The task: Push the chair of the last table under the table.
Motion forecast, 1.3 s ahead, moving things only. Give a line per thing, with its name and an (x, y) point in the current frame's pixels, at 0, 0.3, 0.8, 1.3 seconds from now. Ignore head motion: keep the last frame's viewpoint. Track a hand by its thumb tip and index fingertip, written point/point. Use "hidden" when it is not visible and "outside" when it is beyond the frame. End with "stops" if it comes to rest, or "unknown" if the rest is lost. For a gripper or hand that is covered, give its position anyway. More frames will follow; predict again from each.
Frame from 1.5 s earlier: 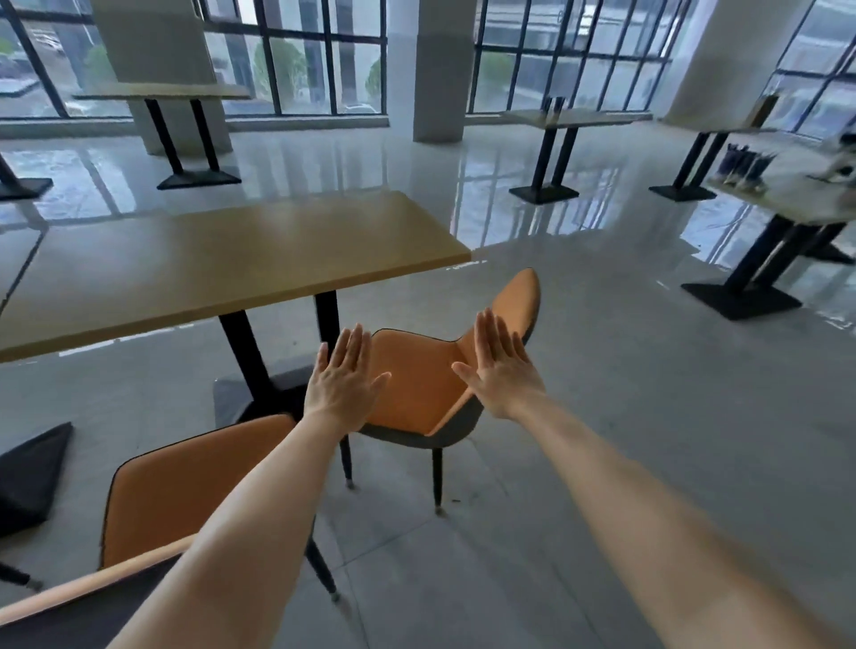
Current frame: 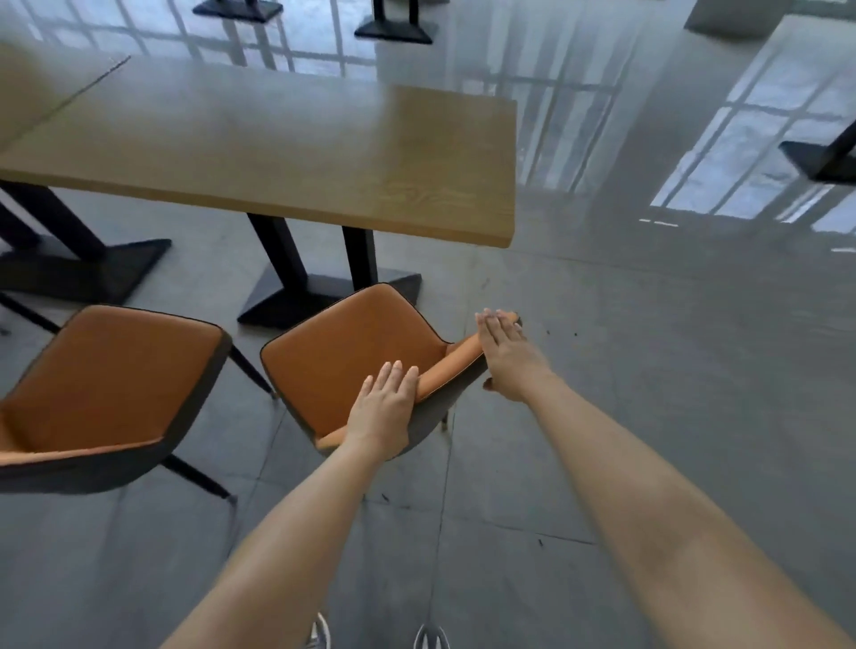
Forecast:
orange chair with gray back: (374, 368) (374, 368) (323, 399) (252, 451)
left hand: (398, 414)/(415, 357) (395, 415)/(412, 366) (283, 455)/(325, 412) (189, 493)/(232, 471)
right hand: (486, 374)/(484, 308) (483, 349)/(474, 328) (404, 416)/(409, 401) (320, 513)/(341, 487)

